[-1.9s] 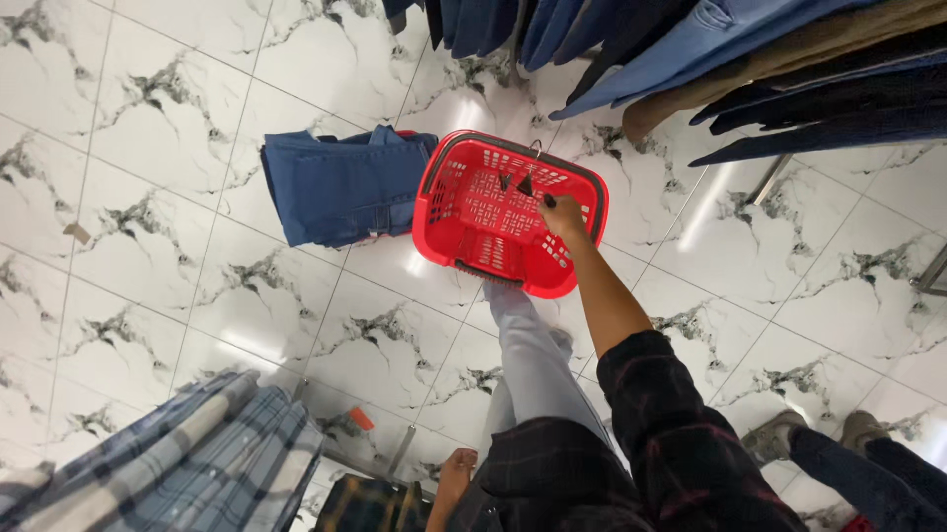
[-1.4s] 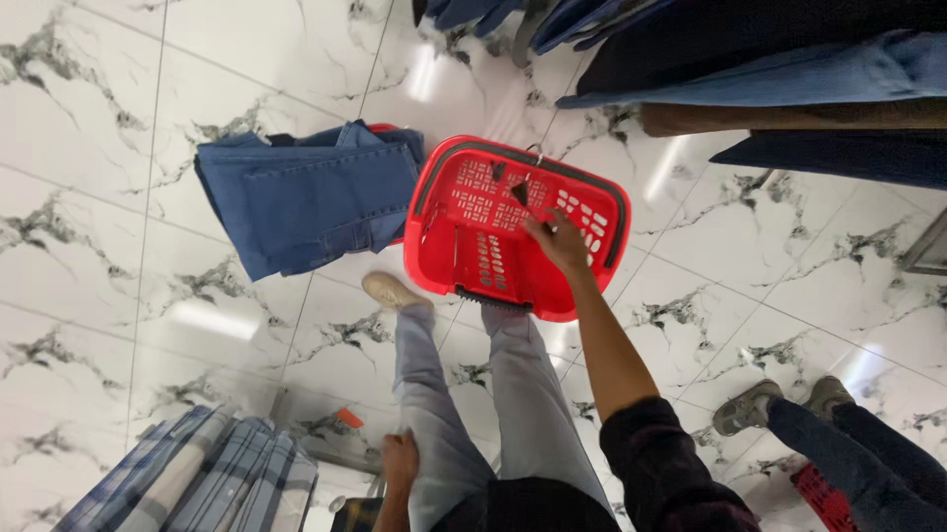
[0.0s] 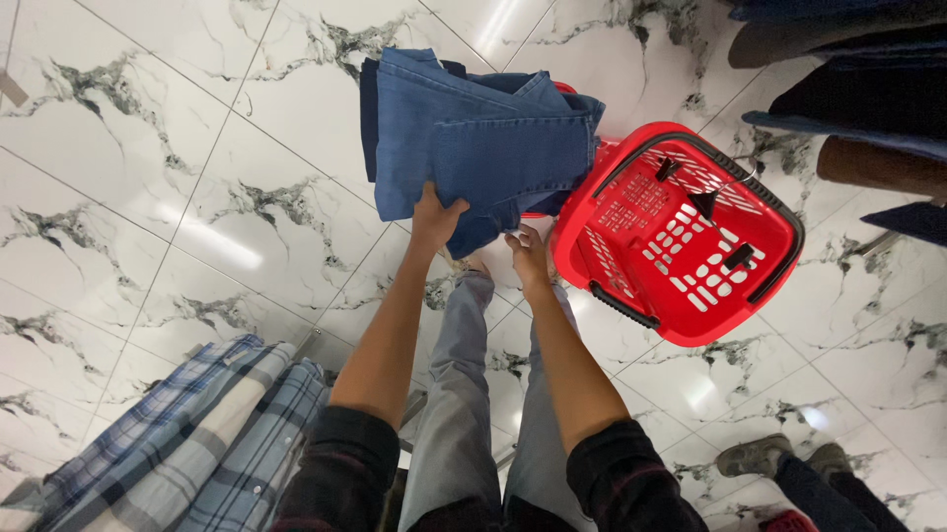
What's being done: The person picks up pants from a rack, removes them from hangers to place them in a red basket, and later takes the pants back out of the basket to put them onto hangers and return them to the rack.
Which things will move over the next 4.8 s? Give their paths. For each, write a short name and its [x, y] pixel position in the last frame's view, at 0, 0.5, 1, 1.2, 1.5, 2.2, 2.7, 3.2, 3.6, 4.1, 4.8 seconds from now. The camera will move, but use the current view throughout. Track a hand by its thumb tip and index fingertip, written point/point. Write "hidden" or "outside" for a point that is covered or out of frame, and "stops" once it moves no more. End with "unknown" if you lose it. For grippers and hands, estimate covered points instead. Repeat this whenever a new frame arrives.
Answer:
blue denim jeans: [496, 174] [472, 280] [425, 413] [369, 494] [342, 526] outside outside outside outside outside outside
left hand: [467, 203]/[443, 191] [446, 331]/[413, 281] [401, 504]/[359, 458] outside/[337, 506] outside outside outside outside outside outside outside
right hand: [509, 234]/[519, 225] [539, 280]/[527, 264] [484, 416]/[483, 346] outside/[377, 463] outside/[336, 531] outside outside outside outside outside outside

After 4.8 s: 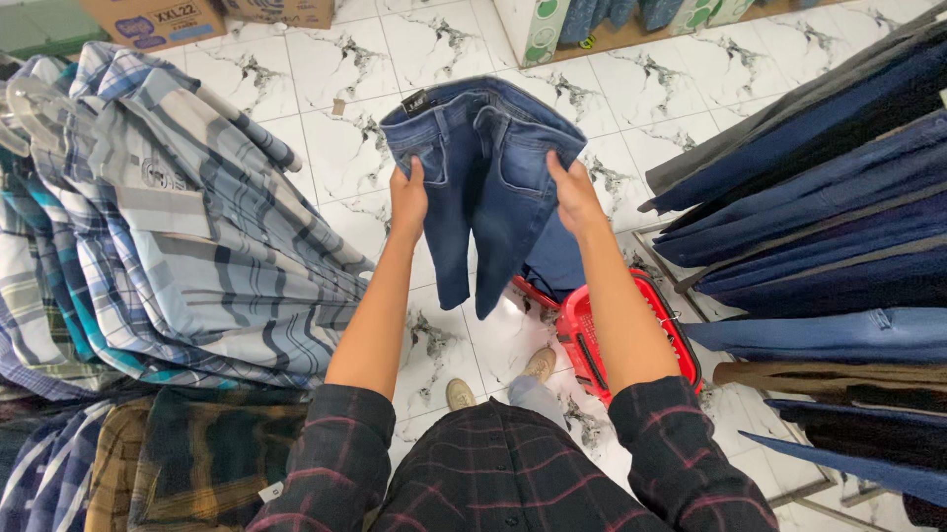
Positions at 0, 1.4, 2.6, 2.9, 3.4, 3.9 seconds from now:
blue denim jeans: [481, 170] [653, 88] [631, 201] [653, 166] [664, 142] [630, 210]
left hand: [411, 155]/[419, 146] [573, 20]/[579, 19] [580, 148]/[567, 152] [616, 91]/[618, 96] [637, 58]/[636, 64] [580, 159]/[573, 161]
right hand: [548, 146]/[540, 145] [794, 39]/[773, 53] [736, 185]/[724, 203] [767, 147]/[776, 175] [769, 134]/[754, 156] [714, 192]/[711, 216]

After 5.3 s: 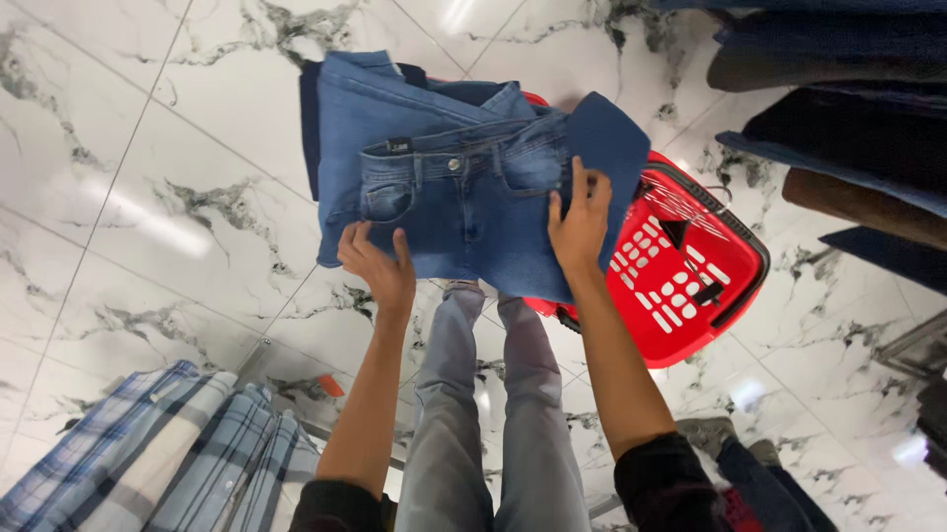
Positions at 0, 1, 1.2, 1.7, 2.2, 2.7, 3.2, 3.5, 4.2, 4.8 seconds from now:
blue denim jeans: [481, 214] [475, 203] [475, 203] [475, 203] [458, 208] [452, 202] [451, 202] [445, 203] [443, 202] [471, 202]
black clip hanger with metal hook: [675, 233] [703, 247] [723, 259] [470, 161] [447, 148] [450, 125] [448, 114] [441, 105] [441, 118] [441, 122]
left hand: [396, 229]/[371, 223] [615, 253]/[622, 253] [619, 240]/[604, 204] [389, 163]/[388, 160] [391, 170]/[378, 162] [365, 175]/[346, 157] [374, 170]/[372, 158] [370, 165]/[367, 156] [369, 164]/[349, 138] [487, 107]/[488, 90]
right hand: [555, 196]/[577, 159] [706, 265]/[711, 256] [738, 283]/[734, 278] [483, 174]/[489, 159] [382, 167]/[379, 145] [390, 143]/[388, 128] [402, 144]/[381, 125] [381, 142]/[370, 127] [374, 153]/[364, 137] [498, 132]/[509, 96]

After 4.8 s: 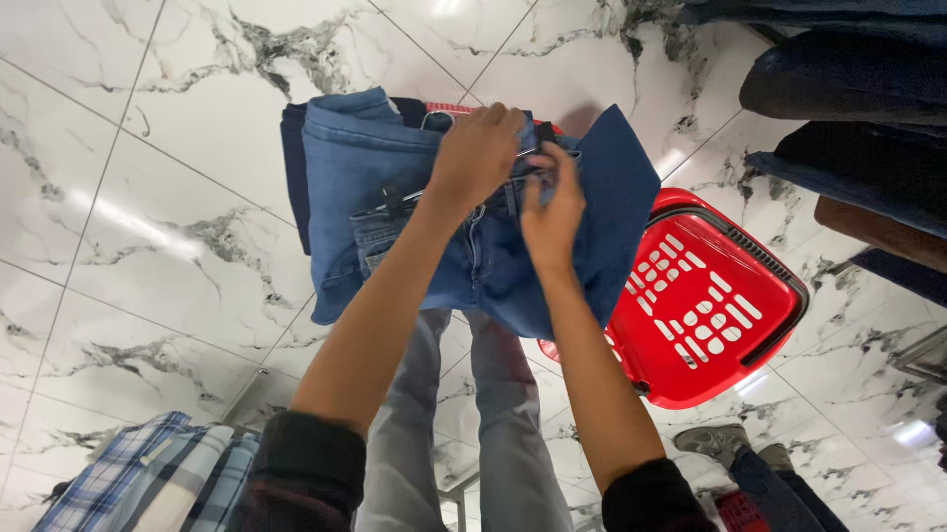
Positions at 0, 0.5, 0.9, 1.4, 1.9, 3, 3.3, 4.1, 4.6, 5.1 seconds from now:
blue denim jeans: [496, 251] [505, 246] [506, 242] [504, 241] [509, 244] [480, 258] [487, 274] outside hidden hidden
black clip hanger with metal hook: [462, 167] [462, 163] [464, 158] [467, 160] [468, 163] [467, 182] [485, 216] outside hidden hidden
left hand: [514, 150]/[517, 132] [548, 121]/[560, 113] [552, 137]/[564, 99] [564, 134]/[531, 138] [565, 144]/[539, 150] [374, 227]/[363, 218] [379, 254]/[369, 250] outside outside outside
right hand: [529, 181]/[545, 144] [563, 179]/[572, 170] [569, 175]/[574, 160] [570, 167]/[575, 158] [580, 165]/[581, 160] [488, 183]/[487, 173] [489, 218]/[506, 212] outside unknown

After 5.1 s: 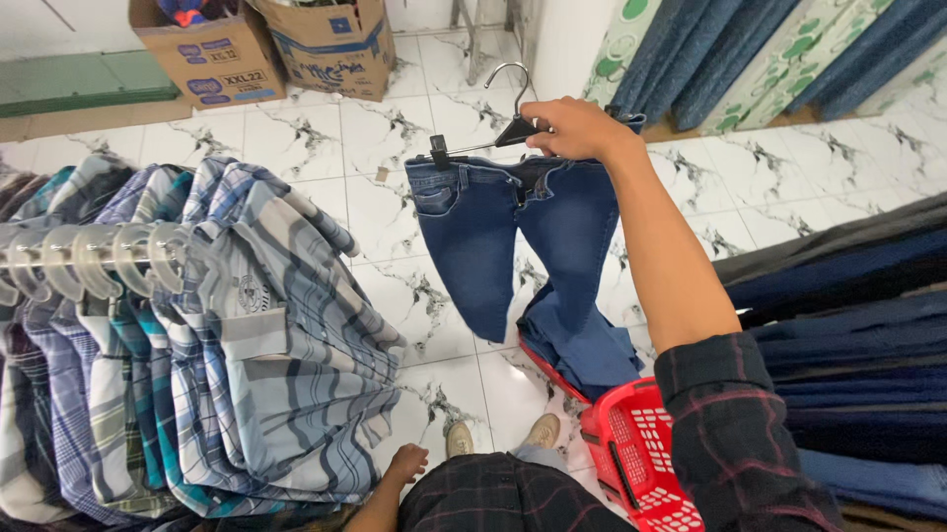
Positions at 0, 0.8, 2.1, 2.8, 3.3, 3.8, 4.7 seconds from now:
blue denim jeans: [521, 214] [414, 197] [554, 398] outside outside outside outside
black clip hanger with metal hook: [519, 132] [400, 124] [600, 369] outside outside outside outside
left hand: [431, 448]/[431, 452] [421, 461]/[421, 468] [456, 503]/[451, 504] outside outside outside outside
right hand: [531, 144]/[543, 134] [412, 131]/[408, 121] [608, 382]/[602, 360] outside outside outside outside

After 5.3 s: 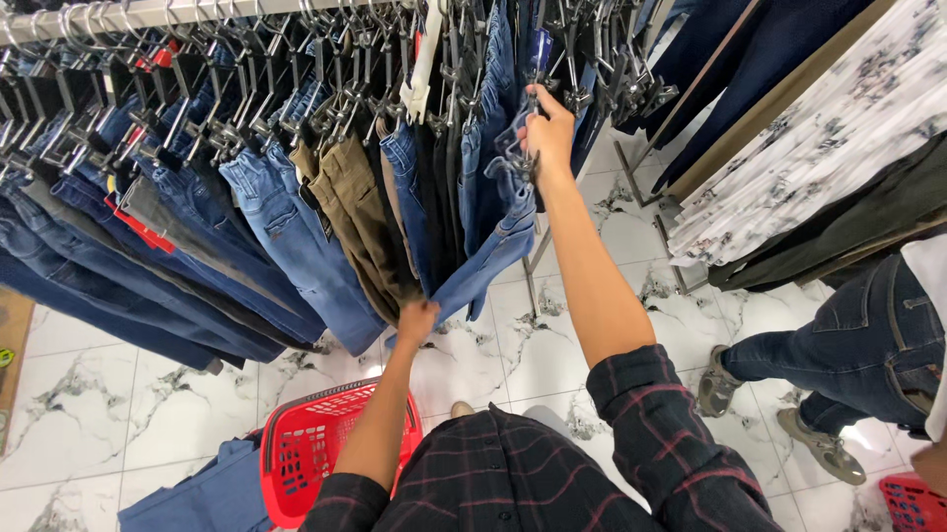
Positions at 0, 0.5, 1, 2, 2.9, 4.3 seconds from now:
blue denim jeans: [500, 248] [531, 242] [550, 240] [552, 186] [527, 178] [484, 191]
black clip hanger with metal hook: [531, 118] [526, 110] [546, 109] [549, 59] [524, 52] [501, 74]
left hand: [436, 305]/[438, 317] [508, 181]/[517, 151] [494, 168]/[482, 139] [496, 152]/[492, 105] [508, 174]/[500, 184] [462, 213]/[439, 208]
right hand: [535, 122]/[526, 85] [521, 118]/[512, 81] [544, 107]/[539, 77] [545, 54]/[545, 25] [515, 86]/[529, 40] [515, 180]/[530, 178]

